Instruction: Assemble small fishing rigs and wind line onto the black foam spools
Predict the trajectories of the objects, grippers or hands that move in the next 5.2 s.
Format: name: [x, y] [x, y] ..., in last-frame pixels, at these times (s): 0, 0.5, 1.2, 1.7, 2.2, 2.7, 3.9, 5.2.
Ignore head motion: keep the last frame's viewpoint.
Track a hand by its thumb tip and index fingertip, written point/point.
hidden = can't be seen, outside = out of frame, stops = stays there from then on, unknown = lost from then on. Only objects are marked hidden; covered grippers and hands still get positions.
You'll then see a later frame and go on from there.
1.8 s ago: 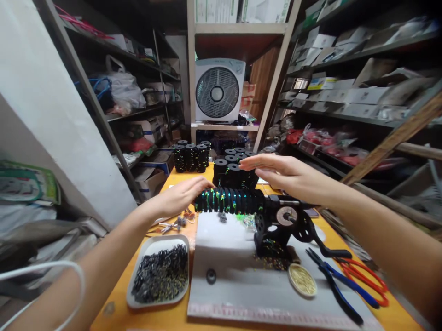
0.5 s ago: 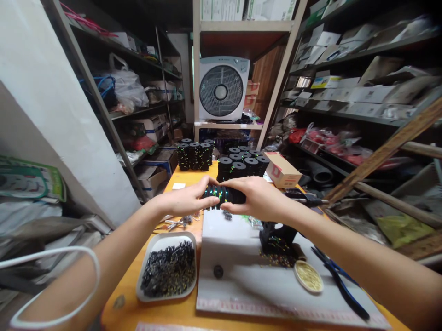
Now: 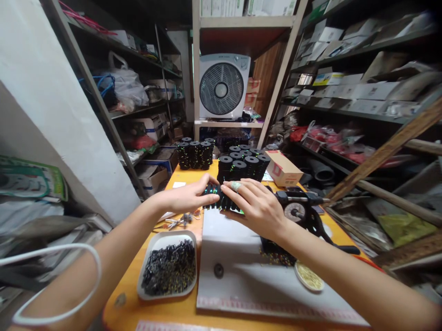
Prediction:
black ribbed foam spool with green rigs: [228, 198] [232, 197] [230, 198] [235, 196] [238, 198] [237, 199] [239, 197] [240, 196]
left hand: [222, 197]/[219, 187] [225, 199]/[223, 188] [225, 198]/[223, 189] [231, 200]/[229, 189] [232, 200]/[228, 188] [232, 200]/[228, 188] [237, 205]/[234, 188] [237, 205]/[234, 188]
right hand: [224, 214]/[221, 188] [234, 177]/[227, 178] [227, 211]/[225, 192] [236, 205]/[231, 188] [235, 192]/[229, 190] [233, 194]/[233, 195] [241, 182]/[234, 188] [244, 203]/[234, 189]

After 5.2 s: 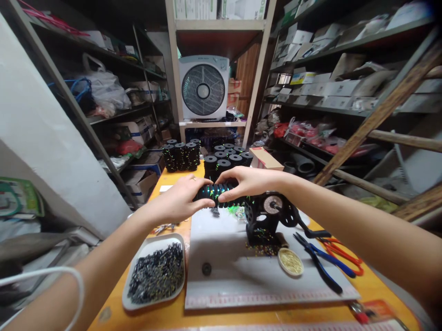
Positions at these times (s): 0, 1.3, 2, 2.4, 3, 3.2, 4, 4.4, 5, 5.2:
left hand: [216, 203]/[215, 187] [217, 197]/[215, 185] [224, 201]/[217, 188] [223, 203]/[216, 190] [223, 202]/[216, 191] [223, 202]/[217, 190] [224, 203]/[217, 191] [224, 203]/[216, 192] [225, 203]/[220, 187] [230, 207]/[219, 188]
right hand: [221, 200]/[215, 188] [217, 193]/[213, 187] [218, 201]/[213, 184] [225, 197]/[222, 191] [226, 199]/[221, 188] [222, 191]/[219, 189] [224, 199]/[219, 190] stops

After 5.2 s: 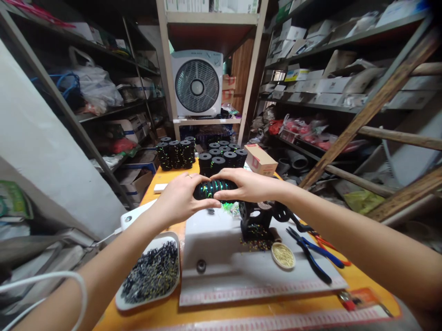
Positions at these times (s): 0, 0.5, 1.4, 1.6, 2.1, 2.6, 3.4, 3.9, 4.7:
right hand: [215, 197]/[209, 182] [222, 170]/[214, 168] [230, 190]/[225, 161] [225, 201]/[220, 182] [258, 156]/[258, 125] [228, 185]/[217, 185] [225, 201]/[216, 181] [241, 178]/[224, 169] [222, 199]/[212, 178]

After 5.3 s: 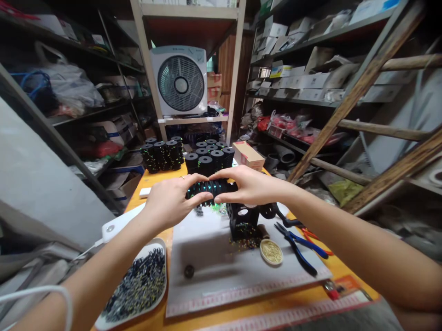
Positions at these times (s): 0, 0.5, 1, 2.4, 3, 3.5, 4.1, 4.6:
black ribbed foam spool with green rigs: [206, 191] [205, 194] [207, 192] [208, 191] [207, 192] [208, 192] [195, 196] [186, 199]
left hand: [213, 192]/[207, 182] [208, 186]/[207, 183] [215, 191]/[208, 182] [218, 200]/[216, 178] [218, 200]/[215, 178] [219, 200]/[215, 178] [183, 161]/[197, 152] [127, 162]/[147, 151]
right hand: [216, 200]/[208, 181] [213, 191]/[209, 188] [225, 160]/[218, 156] [248, 165]/[245, 135] [238, 194]/[225, 180] [224, 192]/[218, 179] [223, 183]/[213, 169] [152, 190]/[166, 194]

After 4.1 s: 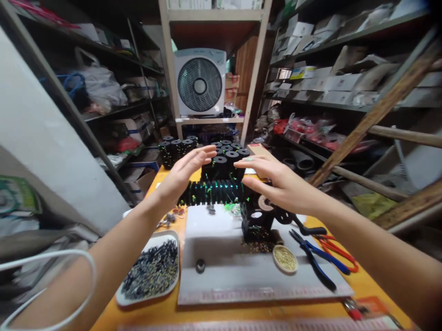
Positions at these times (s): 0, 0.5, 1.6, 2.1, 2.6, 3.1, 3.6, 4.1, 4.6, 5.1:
black ribbed foam spool with green rigs: [213, 192] [204, 194] [201, 191] [203, 192] stops
small dark round nut: [200, 266] [200, 266] [200, 266] [200, 266] [200, 266] [200, 266] [201, 268] [179, 192] stops
left hand: [206, 157]/[218, 150] [156, 155]/[174, 146] [179, 188]/[185, 180] [178, 192]/[177, 175] [178, 194]/[177, 177] [175, 195]/[177, 190] [196, 275]/[209, 268] [174, 190]/[176, 186] [168, 200]/[158, 191] [173, 193]/[167, 187]
right hand: [242, 181]/[232, 168] [175, 182]/[185, 188] [173, 205]/[181, 188] [174, 203]/[184, 189] [172, 203]/[185, 186] [176, 205]/[177, 187] stops

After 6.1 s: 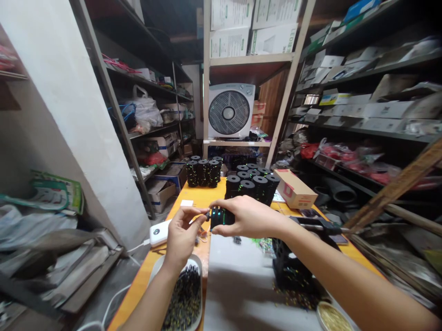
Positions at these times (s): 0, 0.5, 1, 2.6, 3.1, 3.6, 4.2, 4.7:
left hand: [205, 215]/[200, 214] [198, 229]/[209, 217] [198, 231]/[207, 222] [209, 210]/[213, 198] [209, 208]/[213, 198] [209, 210]/[208, 194] [211, 203]/[211, 194] [210, 206]/[213, 196]
right hand: [214, 233]/[210, 209] [214, 233]/[210, 209] [214, 233]/[210, 208] [215, 232]/[214, 207] [215, 231]/[212, 202] [214, 233]/[214, 205] [243, 204]/[253, 222] [244, 205]/[257, 221]

